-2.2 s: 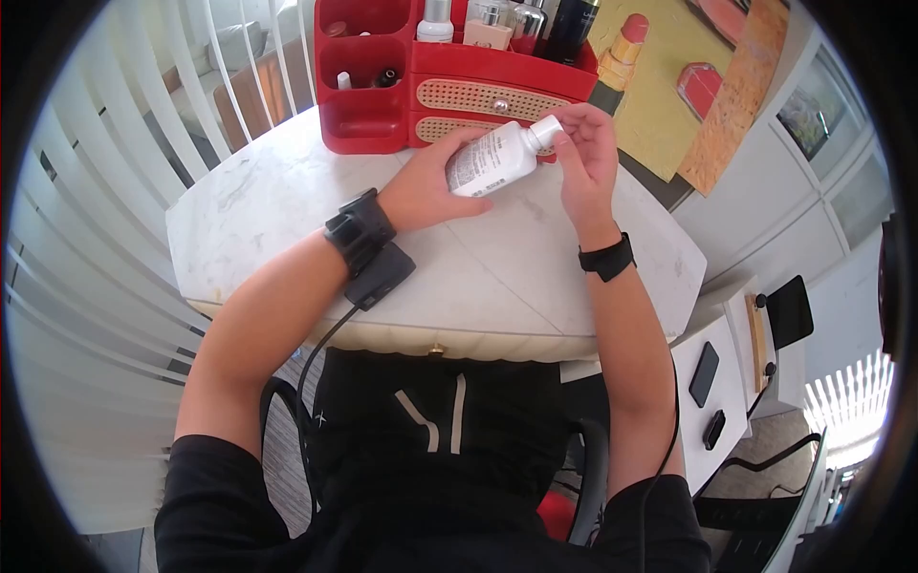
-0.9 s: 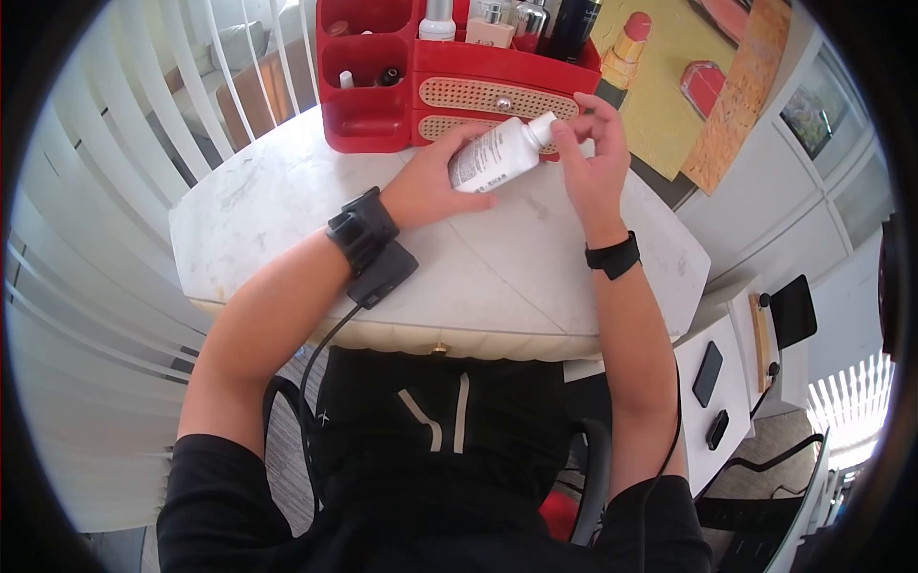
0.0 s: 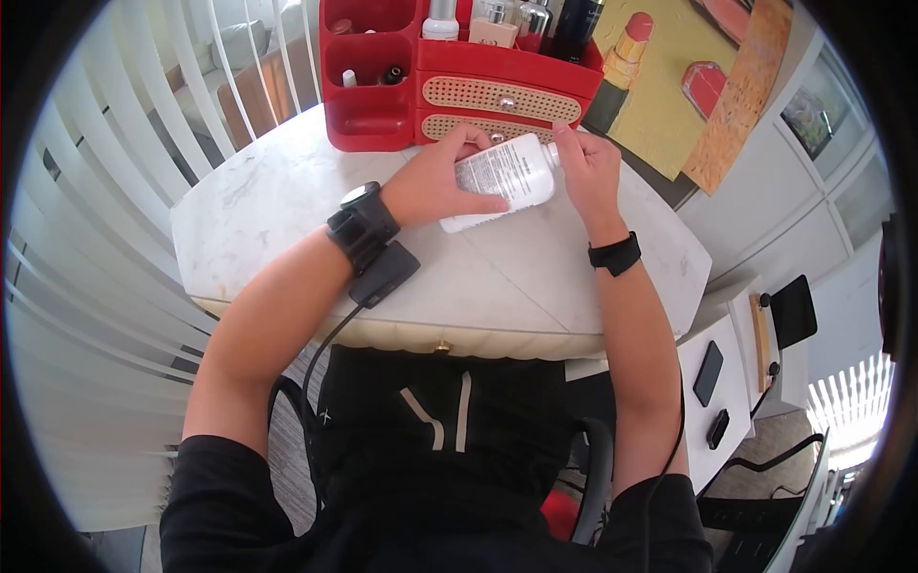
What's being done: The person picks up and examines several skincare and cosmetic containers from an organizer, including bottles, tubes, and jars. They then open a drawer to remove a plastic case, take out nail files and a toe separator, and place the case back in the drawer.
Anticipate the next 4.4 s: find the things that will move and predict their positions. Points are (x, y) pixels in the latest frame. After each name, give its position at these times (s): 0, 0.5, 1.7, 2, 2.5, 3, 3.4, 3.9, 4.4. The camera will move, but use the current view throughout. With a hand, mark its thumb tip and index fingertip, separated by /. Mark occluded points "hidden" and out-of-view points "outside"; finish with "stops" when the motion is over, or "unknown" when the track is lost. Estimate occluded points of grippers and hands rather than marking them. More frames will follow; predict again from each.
white bottle with grey text: (498, 182) (502, 165) outside outside outside outside outside outside hidden
white cream tube: hidden hidden outside outside outside outside outside outside (553, 48)
left hand: (498, 207)/(490, 149) (488, 191)/(498, 130) outside outside outside outside outside unknown
right hand: (553, 125)/(560, 154) (556, 124)/(560, 153) (560, 126)/(558, 147) (554, 129)/(554, 152) (545, 132)/(544, 150) (543, 134)/(542, 153) (535, 136)/(541, 157) (537, 138)/(541, 154) (512, 153)/(522, 121)

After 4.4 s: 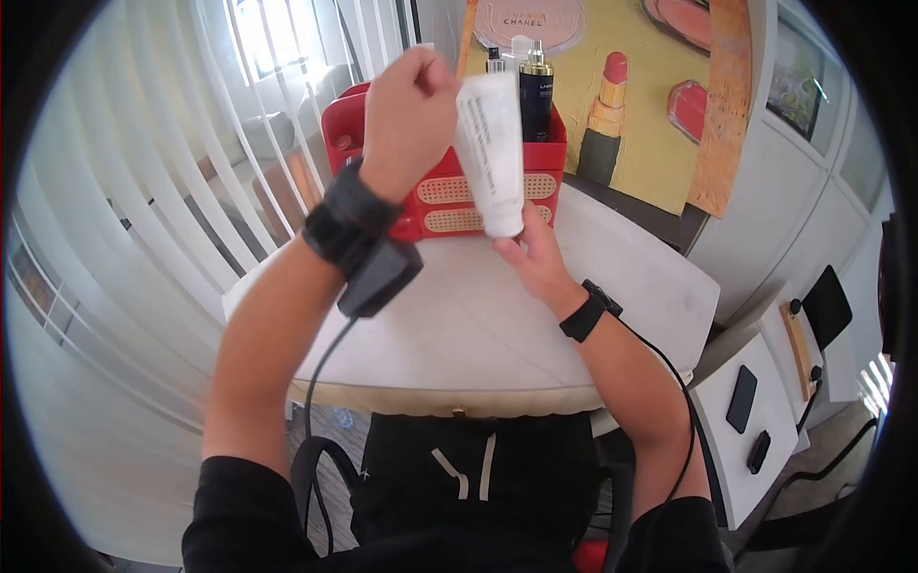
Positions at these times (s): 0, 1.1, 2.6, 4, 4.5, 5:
white cream tube: (492, 150) (485, 237) (473, 236) (470, 231) (482, 242) (449, 140)
left hand: (450, 82)/(427, 93) (461, 259)/(470, 217) (448, 259)/(460, 218) (450, 257)/(455, 213) (464, 265)/(473, 219) (422, 162)/(421, 108)
right hand: (488, 242)/(494, 211) (520, 205)/(520, 215) (505, 240)/(504, 213) (520, 215)/(521, 202) (513, 219)/(521, 218) (539, 204)/(545, 186)

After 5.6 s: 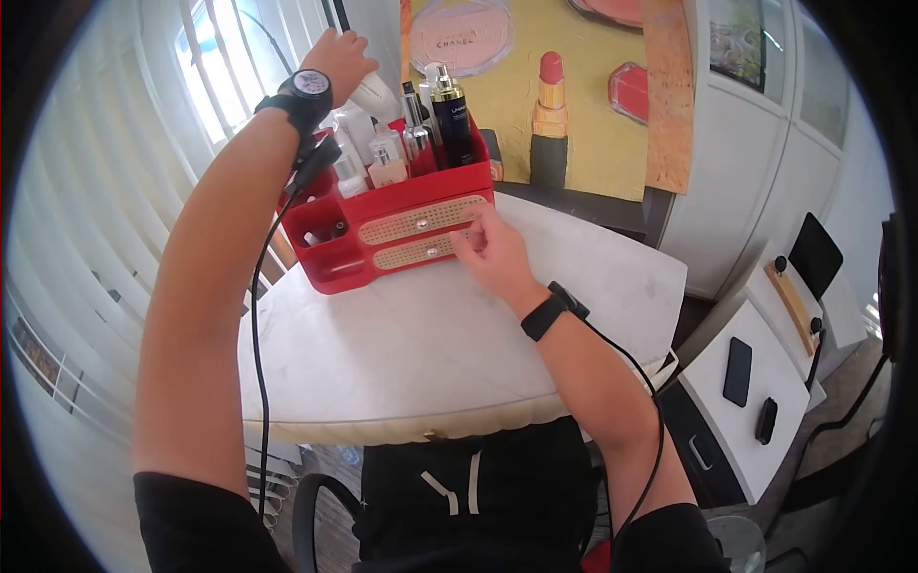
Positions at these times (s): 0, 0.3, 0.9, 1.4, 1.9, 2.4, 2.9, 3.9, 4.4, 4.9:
white cream tube: (370, 93) (383, 118) hidden hidden (384, 110) (384, 110) (384, 110) hidden hidden hidden
dark spray bottle with cream label: (413, 107) (413, 107) (413, 107) (403, 74) (393, 41) (418, 247) (443, 290) (443, 263) stops
left hand: (343, 78)/(365, 66) (354, 94)/(375, 85) (408, 78)/(407, 60) (419, 100)/(413, 67) outside (408, 213)/(390, 155) (445, 287)/(432, 234) (438, 291)/(420, 264) stops
right hand: (453, 238)/(465, 218) (448, 242)/(461, 223) (448, 244)/(460, 227) (448, 245)/(458, 232) (446, 246)/(457, 233) (464, 227)/(465, 226) (458, 233)/(459, 231) (450, 240)/(453, 247) (449, 238)/(455, 222) (451, 238)/(452, 224)

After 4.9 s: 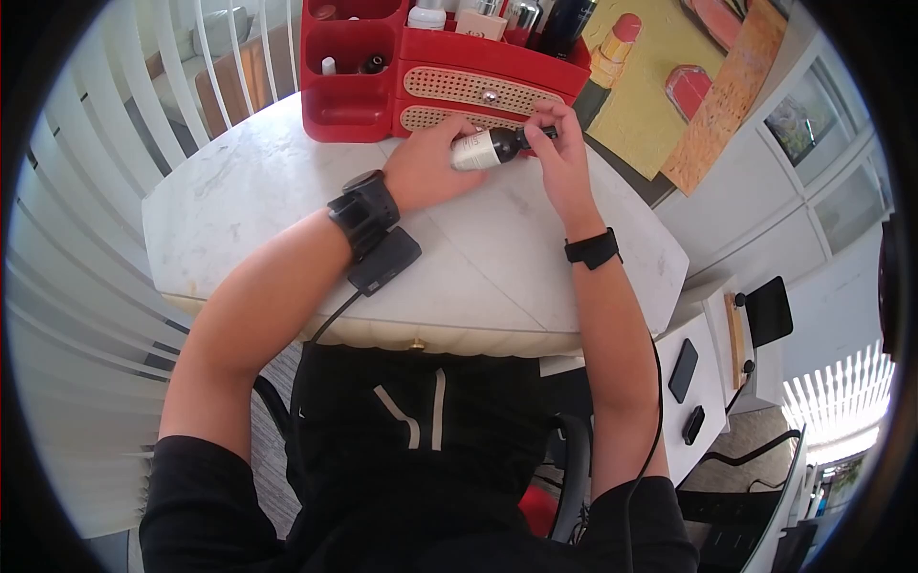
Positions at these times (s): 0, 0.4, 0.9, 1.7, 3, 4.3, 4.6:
dark spray bottle with cream label: (491, 148) (489, 149) (490, 146) (487, 144) (488, 157) (492, 163) (496, 166)
left hand: (478, 176)/(469, 141) (476, 176)/(469, 141) (476, 174)/(470, 138) (475, 171)/(469, 135) (483, 187)/(480, 137) (482, 190)/(485, 144) (495, 192)/(494, 148)
right hand: (528, 125)/(532, 111) (521, 129)/(524, 120) (527, 141)/(534, 117) (529, 137)/(536, 116) (530, 131)/(529, 143) (521, 135)/(529, 149) (518, 141)/(527, 157)

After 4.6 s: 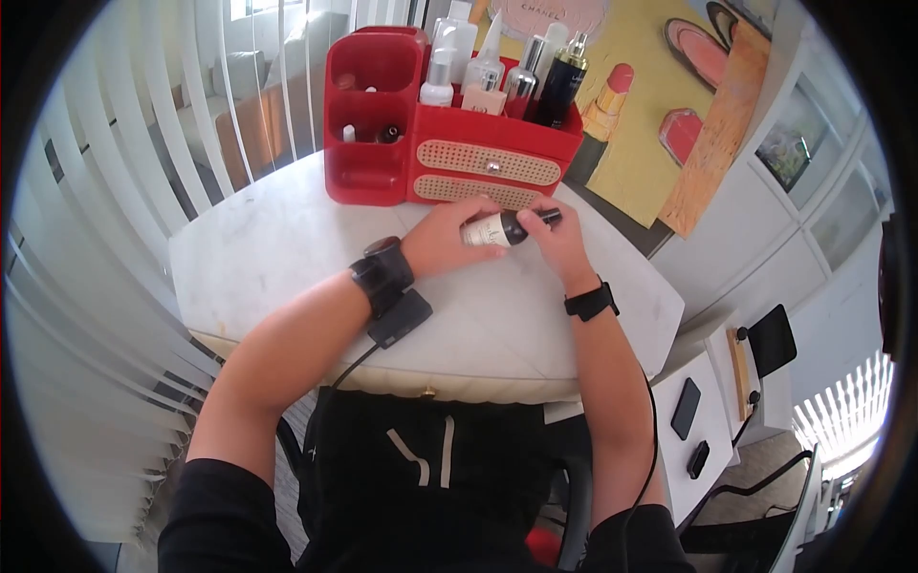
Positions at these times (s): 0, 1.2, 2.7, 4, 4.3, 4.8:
dark spray bottle with cream label: (499, 229) outside hidden (534, 55) stops
white bottle with green label: (549, 54) (549, 54) hidden hidden (582, 197) (528, 337)
left hand: (498, 256)/(496, 215) outside (554, 26)/(565, 22) unknown
right hand: (518, 209)/(526, 222) (540, 199)/(531, 213) (530, 205)/(524, 219) unknown

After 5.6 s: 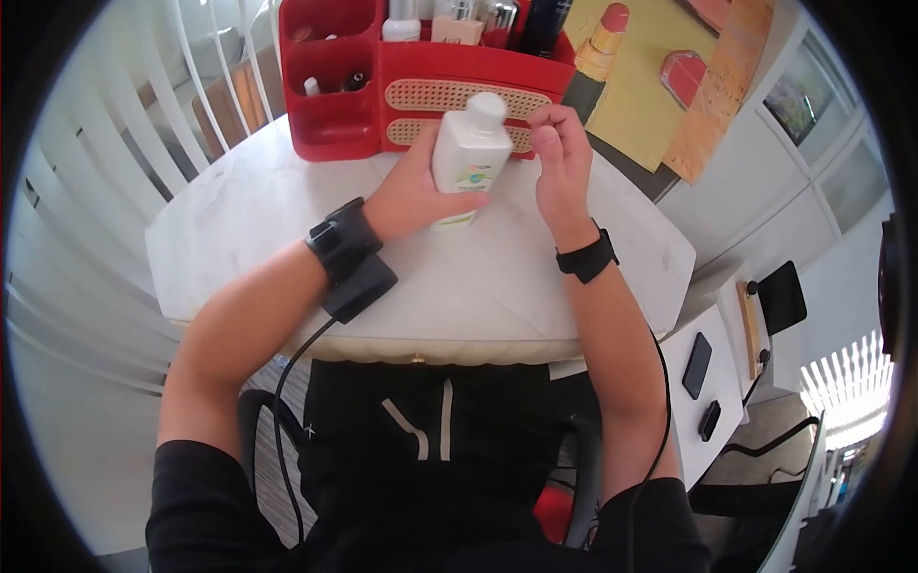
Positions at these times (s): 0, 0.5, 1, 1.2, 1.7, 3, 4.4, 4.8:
white bottle with green label: (469, 160) (487, 162) (483, 182) (481, 178) (480, 171) (483, 174) (489, 169) (485, 165)
left hand: (482, 200)/(467, 130) (482, 214)/(475, 140) (474, 225)/(482, 166) (473, 219)/(480, 161) (473, 218)/(477, 157) (474, 221)/(479, 161) (489, 214)/(479, 143) (485, 211)/(474, 139)
right hand: (537, 122)/(533, 132) (527, 120)/(529, 138) (531, 125)/(524, 141) (535, 124)/(529, 117) (537, 123)/(547, 105) (541, 126)/(551, 101) (536, 119)/(542, 103) (543, 119)/(541, 101)

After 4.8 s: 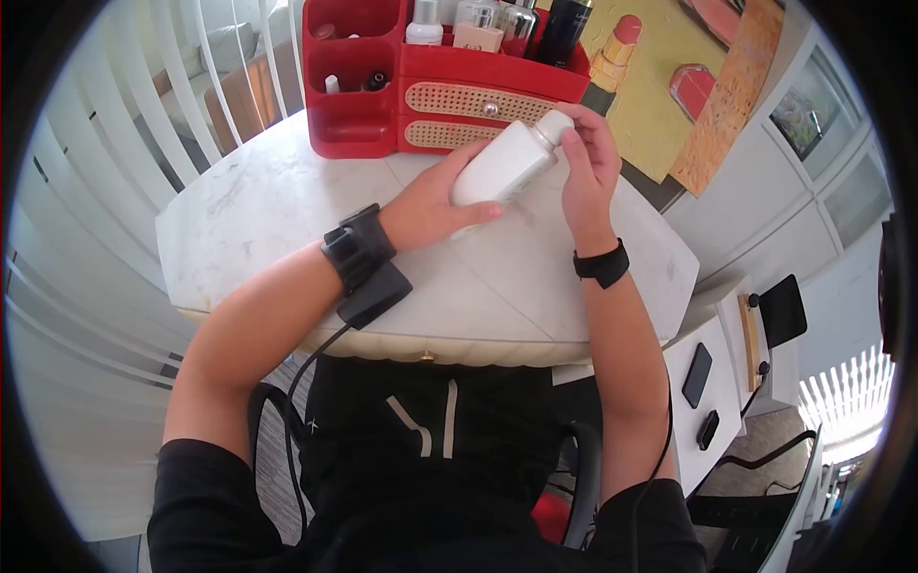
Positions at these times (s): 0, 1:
right hand: (562, 127)/(561, 110) (587, 135)/(571, 135)

